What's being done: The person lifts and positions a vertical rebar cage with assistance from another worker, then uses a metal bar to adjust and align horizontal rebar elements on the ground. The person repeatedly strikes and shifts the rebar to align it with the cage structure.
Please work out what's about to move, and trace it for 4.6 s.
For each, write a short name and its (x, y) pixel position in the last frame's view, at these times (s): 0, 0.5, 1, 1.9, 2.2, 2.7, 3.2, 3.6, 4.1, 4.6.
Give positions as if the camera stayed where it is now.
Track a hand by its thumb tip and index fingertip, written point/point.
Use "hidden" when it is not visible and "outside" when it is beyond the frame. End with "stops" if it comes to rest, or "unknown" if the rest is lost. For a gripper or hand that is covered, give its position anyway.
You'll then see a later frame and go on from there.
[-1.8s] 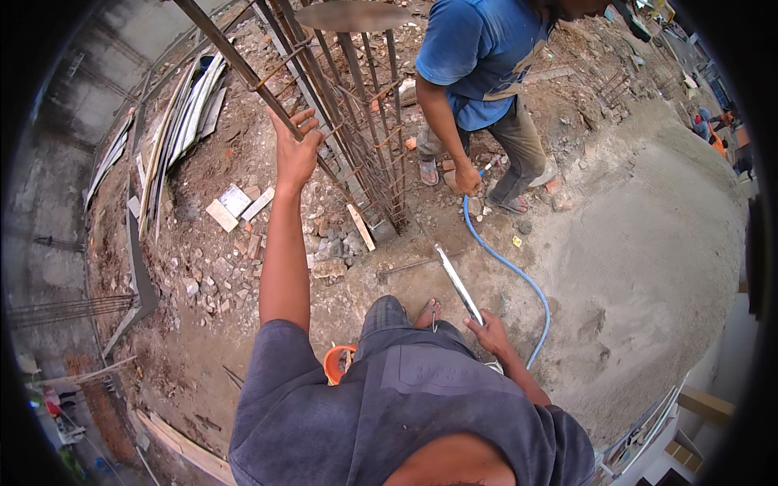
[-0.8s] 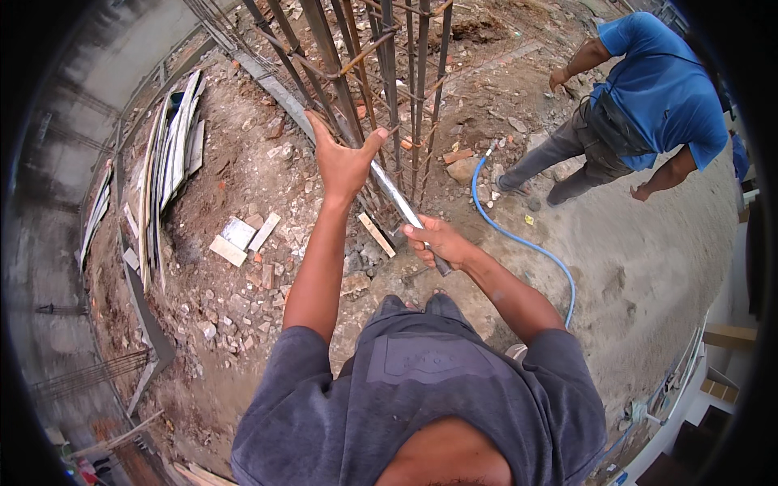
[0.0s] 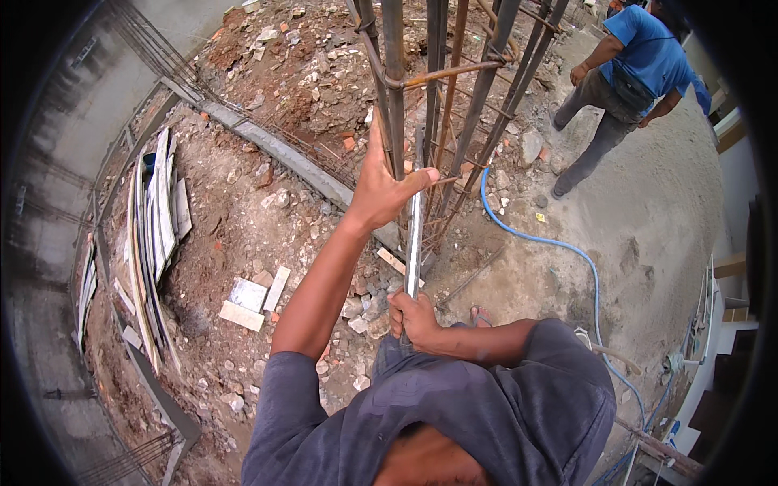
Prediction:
silver metal rebar bending bar: (415, 237) (448, 237) (497, 291) (434, 265) (443, 264) (440, 268) (434, 264) (444, 264) (463, 269) (482, 336)
left hand: (435, 173)/(380, 109) (442, 153)/(356, 120) (459, 151)/(371, 112) (437, 262)/(399, 243) (436, 285)/(452, 294) (440, 281)/(468, 292) (431, 285)/(454, 307) (445, 283)/(474, 294) (372, 316)/(377, 325) (398, 335)/(395, 339)
right hand: (389, 292)/(395, 301) (454, 282)/(460, 286) (518, 334)/(523, 331) (444, 289)/(448, 290) (451, 277)/(459, 286) (448, 284)/(458, 295) (438, 293)/(446, 307) (453, 287)/(466, 300) (474, 286)/(491, 294) (479, 357)/(481, 374)

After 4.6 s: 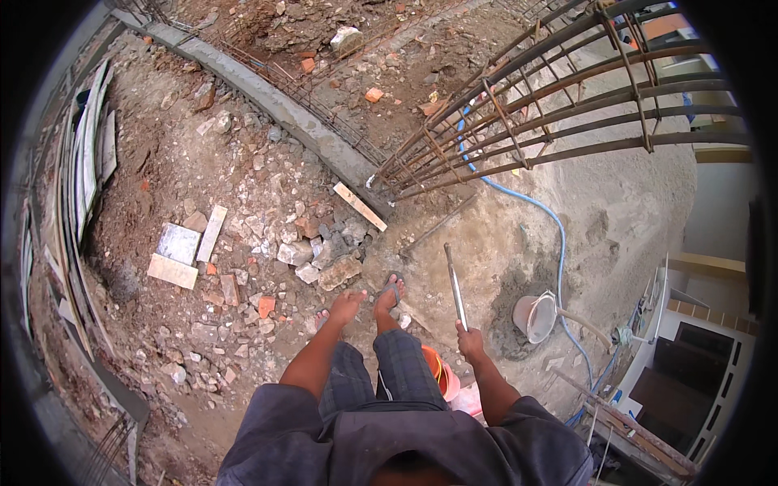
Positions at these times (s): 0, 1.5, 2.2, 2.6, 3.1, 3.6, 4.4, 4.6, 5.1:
silver metal rebar bending bar: (457, 294) (627, 214) (583, 233) (564, 242) (595, 180) (589, 189) (589, 102) (590, 85) (599, 69)
left hand: (358, 292)/(352, 296) (498, 248)/(483, 250) (510, 162)/(490, 164) (527, 173)/(509, 172) (549, 144)/(535, 146) (532, 134)/(523, 137) (548, 61)/(541, 62) (546, 52)/(537, 51) (559, 43)/(551, 45)
right hand: (455, 318)/(456, 337) (606, 243)/(600, 252) (543, 285)/(541, 292) (561, 250)/(564, 260) (591, 189)/(597, 201) (587, 190)/(589, 198) (589, 104)/(592, 110) (592, 92)/(599, 98) (599, 72)/(604, 76)

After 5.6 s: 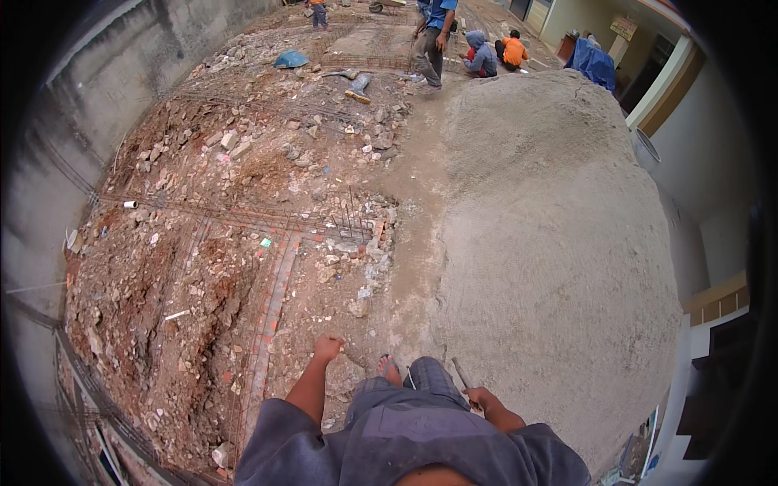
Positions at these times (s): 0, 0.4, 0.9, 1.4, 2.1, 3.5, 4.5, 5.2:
silver metal rebar bending bar: (464, 382) (466, 351) (472, 300) (471, 242) (462, 181) (343, 127) (243, 158) (259, 151)
left hand: (345, 341)/(342, 338) (356, 333)/(352, 333) (370, 314)/(368, 316) (381, 289)/(373, 292) (374, 182)/(366, 190) (351, 180)/(351, 185) (246, 232)/(249, 235) (239, 211)/(241, 214)
right hand: (461, 390)/(467, 401) (456, 355)/(462, 363) (469, 308)/(481, 316) (473, 247)/(484, 253) (469, 179)/(480, 179) (349, 126)/(354, 126) (250, 156)/(255, 152) (266, 152)/(270, 148)

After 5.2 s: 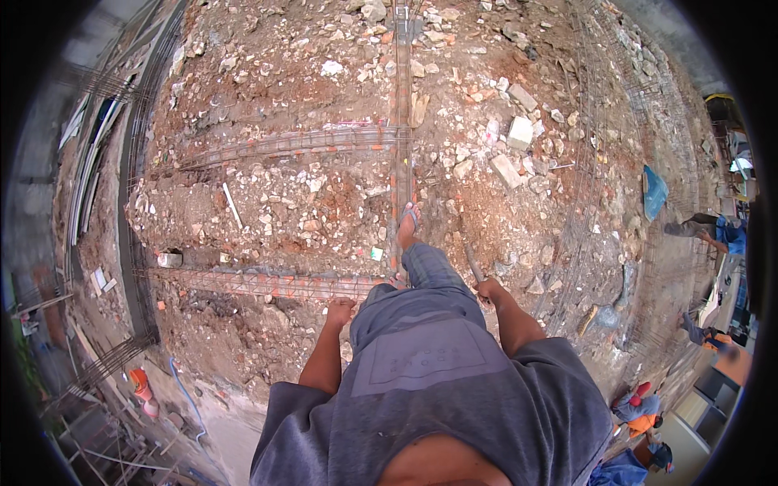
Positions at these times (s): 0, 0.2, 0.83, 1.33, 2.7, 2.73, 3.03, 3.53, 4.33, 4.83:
silver metal rebar bending bar: (475, 267) (475, 263) (450, 155) (448, 130) (455, 38) (449, 28) outside outside (459, 14) (437, 9)
left hand: (355, 300)/(353, 301) (336, 276)/(335, 276) (352, 200)/(350, 203) (341, 138)/(338, 142) (348, 76)/(345, 80) (347, 81)/(343, 86) (351, 93)/(352, 98) (332, 0)/(329, 4) outside outside
right hand: (471, 285)/(476, 294) (467, 275)/(476, 281) (453, 167)/(461, 174) (450, 146)/(455, 147) (451, 43)/(455, 47) (446, 30)/(450, 34) outside outside (450, 17)/(451, 21) (425, 6)/(423, 13)

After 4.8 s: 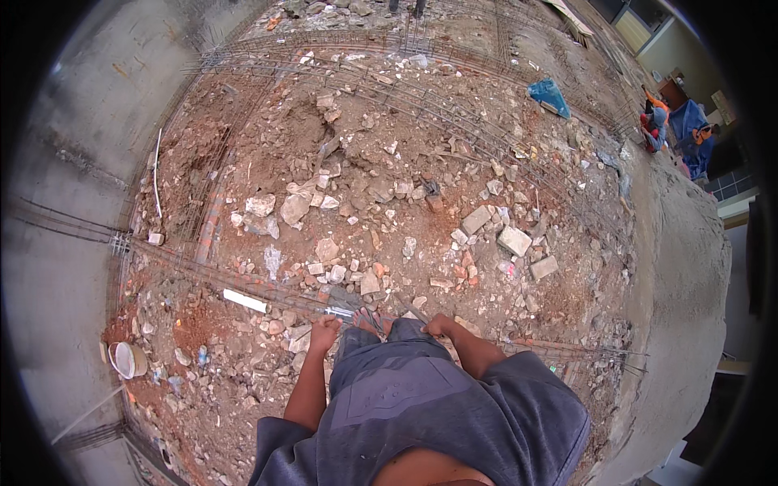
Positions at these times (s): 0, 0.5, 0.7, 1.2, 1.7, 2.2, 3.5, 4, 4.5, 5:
silver metal rebar bending bar: (421, 316) (443, 332) (431, 326) (395, 305) (402, 298) (383, 296) (406, 304) (423, 313) (439, 321) (460, 318)
left hand: (340, 320)/(335, 318) (337, 324)/(336, 324) (353, 304)/(351, 304) (389, 236)/(389, 254) (402, 242)/(388, 264) (388, 266)/(374, 281) (343, 283)/(344, 286) (322, 290)/(323, 295) (335, 347)/(334, 353) (349, 363)/(349, 368)
right hand: (418, 331)/(431, 336) (448, 339)/(446, 342) (420, 328)/(421, 340) (394, 349)/(410, 329) (403, 326)/(409, 324) (379, 312)/(390, 308) (408, 328)/(422, 330) (435, 333)/(449, 339) (429, 322)/(442, 329) (453, 327)/(466, 324)

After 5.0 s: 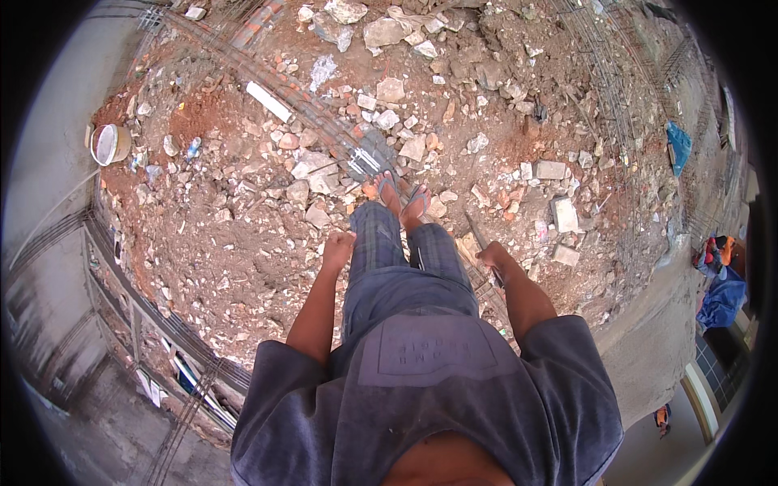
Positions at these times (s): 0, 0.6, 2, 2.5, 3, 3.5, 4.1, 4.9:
silver metal rebar bending bar: (485, 252) (464, 188) (447, 144) (426, 155) (421, 148) (426, 140) stops
left hand: (354, 233)/(351, 236) (348, 219)/(348, 226) (395, 170)/(392, 179) (394, 175)/(391, 180) (395, 164)/(393, 171) (404, 167)/(408, 177) (400, 163)/(406, 168) (401, 151)/(410, 150)
right hand: (474, 255)/(486, 261) (458, 200)/(471, 204) (463, 146)/(469, 141) (438, 158)/(446, 151) (430, 148)/(436, 141) (435, 136)/(433, 130) (433, 129)/(429, 128) (431, 132)/(446, 123)

